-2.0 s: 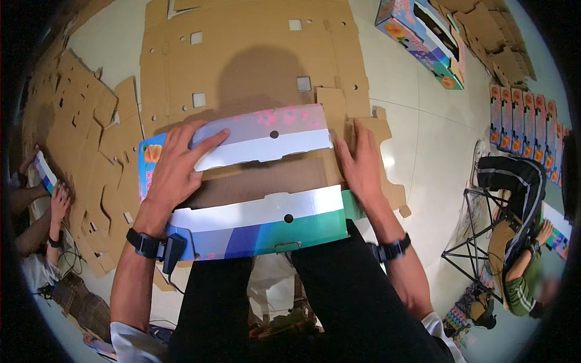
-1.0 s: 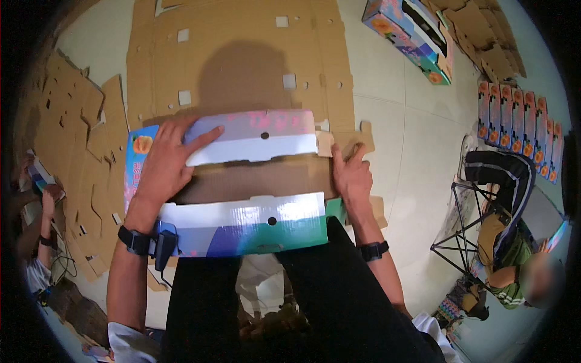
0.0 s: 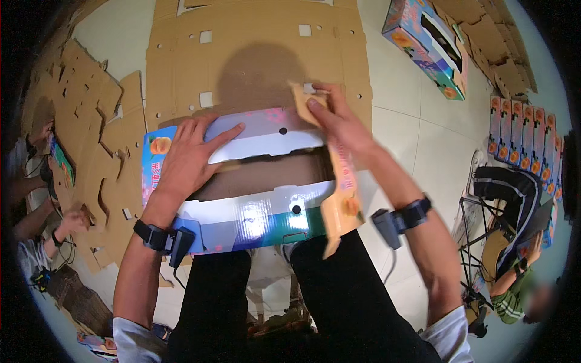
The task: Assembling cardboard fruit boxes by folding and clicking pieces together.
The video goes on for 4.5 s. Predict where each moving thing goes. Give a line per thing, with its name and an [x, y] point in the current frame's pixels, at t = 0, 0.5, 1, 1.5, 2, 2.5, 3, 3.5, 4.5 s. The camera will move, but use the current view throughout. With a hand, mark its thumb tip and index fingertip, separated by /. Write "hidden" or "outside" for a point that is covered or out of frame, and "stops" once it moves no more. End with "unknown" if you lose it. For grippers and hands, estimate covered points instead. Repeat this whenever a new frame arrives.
printed cardboard peach box: [254, 177] [245, 181] [243, 182] [244, 182] [243, 181] [244, 178] [244, 177] [244, 177] [256, 160]
left hand: [216, 161]/[240, 125] [225, 165]/[245, 128] [222, 164]/[245, 128] [221, 166]/[246, 129] [224, 165]/[245, 126] [223, 162]/[246, 124] [226, 161]/[247, 123] [224, 160]/[246, 121] [203, 133]/[203, 100]
right hand: [303, 108]/[301, 101] [276, 138]/[286, 110] [275, 133]/[286, 106] [277, 140]/[281, 111] [302, 251]/[280, 223] [302, 251]/[303, 241] [297, 251]/[299, 236] [299, 241]/[295, 230] [286, 234]/[258, 188]

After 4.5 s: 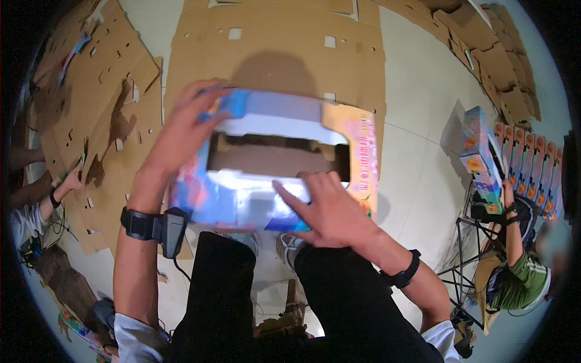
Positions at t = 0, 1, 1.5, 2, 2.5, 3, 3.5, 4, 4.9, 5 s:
printed cardboard peach box: [275, 160] [463, 99] stops
printed cardboard peach box: [280, 59] [282, 74] [283, 74] [294, 113] [296, 114] [292, 116] [286, 112] [275, 118] [294, 131] [294, 132]
left hand: [225, 126]/[230, 94] [226, 181]/[237, 138] [229, 167]/[239, 145] [246, 205]/[244, 187] [234, 200]/[235, 194] [239, 202]/[240, 188] [154, 177]/[155, 167] [175, 173]/[164, 149] [246, 214]/[272, 189] [244, 208]/[272, 184]
right hand: [295, 236]/[275, 187] [340, 178]/[334, 141] [342, 165]/[340, 149] [377, 204]/[375, 198] [389, 208]/[409, 185] [329, 187]/[320, 176] [325, 170]/[341, 151] [325, 173]/[338, 147] [318, 178]/[335, 151] [319, 177]/[337, 149]

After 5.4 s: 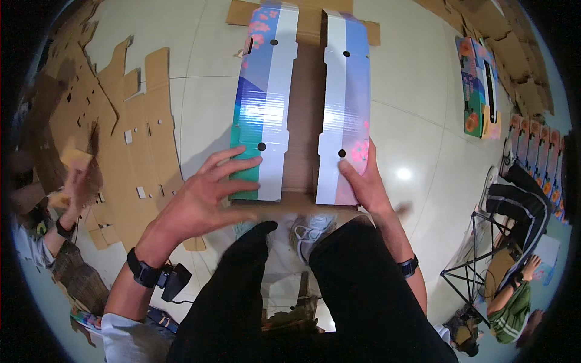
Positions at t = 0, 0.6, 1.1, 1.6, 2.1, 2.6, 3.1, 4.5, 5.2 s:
printed cardboard peach box: [304, 118] [306, 108] [308, 108] [306, 105] [294, 131] [284, 164] [291, 168] [293, 174] [289, 173]
left hand: [241, 218]/[257, 187] [243, 167]/[228, 125] [241, 143]/[234, 121] [242, 125]/[231, 112] [227, 139]/[234, 81] [213, 152]/[252, 114] [223, 146]/[256, 108] [223, 148]/[264, 118] [229, 147]/[267, 116]
right hand: [339, 164]/[356, 132] [366, 154]/[369, 138] [365, 151]/[370, 135] [361, 147]/[372, 129] [335, 202]/[319, 183] [356, 179]/[372, 167] [352, 185]/[350, 180] [381, 125]/[396, 114] [372, 133]/[386, 119]

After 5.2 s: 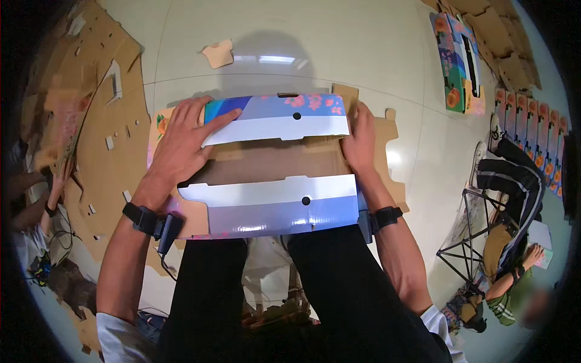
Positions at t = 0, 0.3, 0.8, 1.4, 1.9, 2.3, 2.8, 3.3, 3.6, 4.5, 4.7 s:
printed cardboard peach box: [263, 163] [265, 164] [263, 163] [265, 164] [267, 158] [255, 155] [251, 156] stops
left hand: [201, 144]/[234, 108] [196, 143]/[226, 109] [200, 144]/[232, 109] [203, 142]/[235, 109] [209, 141]/[234, 105] [206, 142]/[232, 104] [210, 144]/[237, 104] stops
right hand: [347, 115]/[361, 101] [356, 108]/[370, 99] [361, 116]/[359, 121] [358, 129]/[391, 131] [379, 88]/[378, 96] [304, 115]/[312, 84] [281, 102]/[292, 81] [277, 102]/[288, 80] [276, 107]/[286, 85] [275, 103]/[285, 84] [271, 107]/[284, 79]

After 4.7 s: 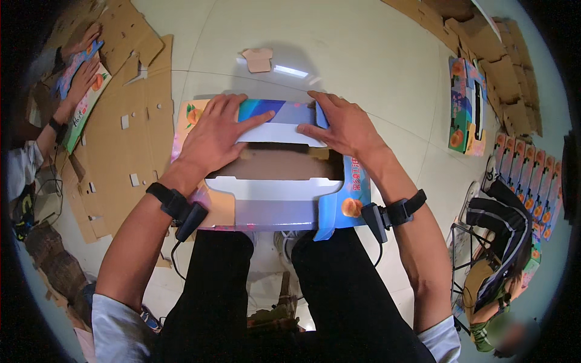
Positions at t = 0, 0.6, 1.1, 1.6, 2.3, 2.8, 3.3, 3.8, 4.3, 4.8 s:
printed cardboard peach box: [271, 162] [271, 162] [274, 165] [266, 166] [272, 160] [325, 128] [414, 221] [425, 229] [451, 214] [451, 214]
printed cardboard peach box: [123, 149] [123, 149] [123, 149] [123, 149] [123, 149] [123, 149] [131, 151] [126, 156] [116, 136] [153, 113]
left hand: [237, 143]/[271, 111] [234, 140]/[271, 110] [233, 139]/[270, 109] [234, 138]/[273, 110] [236, 130]/[276, 100] [224, 110]/[229, 86] [187, 170]/[193, 151] [174, 168]/[173, 147] [144, 137]/[146, 136] [208, 109]/[216, 108]
right hand: [302, 121]/[316, 97] [291, 128]/[310, 97] [321, 238]/[316, 212] [315, 234]/[313, 212] [269, 207]/[282, 178] [323, 199]/[324, 146] [371, 248]/[399, 232] [412, 238]/[423, 231] [397, 208]/[395, 204] [382, 192]/[380, 188]

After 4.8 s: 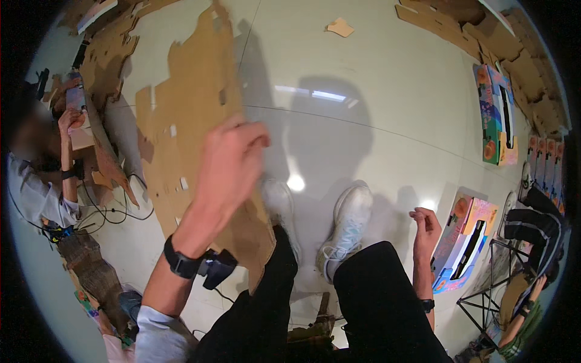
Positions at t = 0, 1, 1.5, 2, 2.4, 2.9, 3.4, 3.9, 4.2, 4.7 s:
printed cardboard peach box: [202, 150] [343, 101] [343, 77] [337, 109] [320, 127] [342, 141] [340, 144] [343, 139] [341, 141] [332, 167]
left hand: [250, 144]/[257, 143] [215, 160]/[215, 149] [268, 157]/[276, 128] [277, 188]/[281, 162] [265, 207]/[267, 198] [276, 231]/[286, 207] [280, 231]/[291, 210] [221, 192]/[229, 173] [226, 212]/[237, 178] [282, 228]/[276, 222]
right hand: [419, 213]/[417, 209] [430, 200]/[421, 192] [388, 160]/[383, 160] [375, 207]/[368, 184] [423, 220]/[425, 190] [417, 220]/[429, 192] [369, 222]/[362, 203] [378, 201]/[391, 176] [381, 199]/[393, 172] [359, 224]/[380, 185]

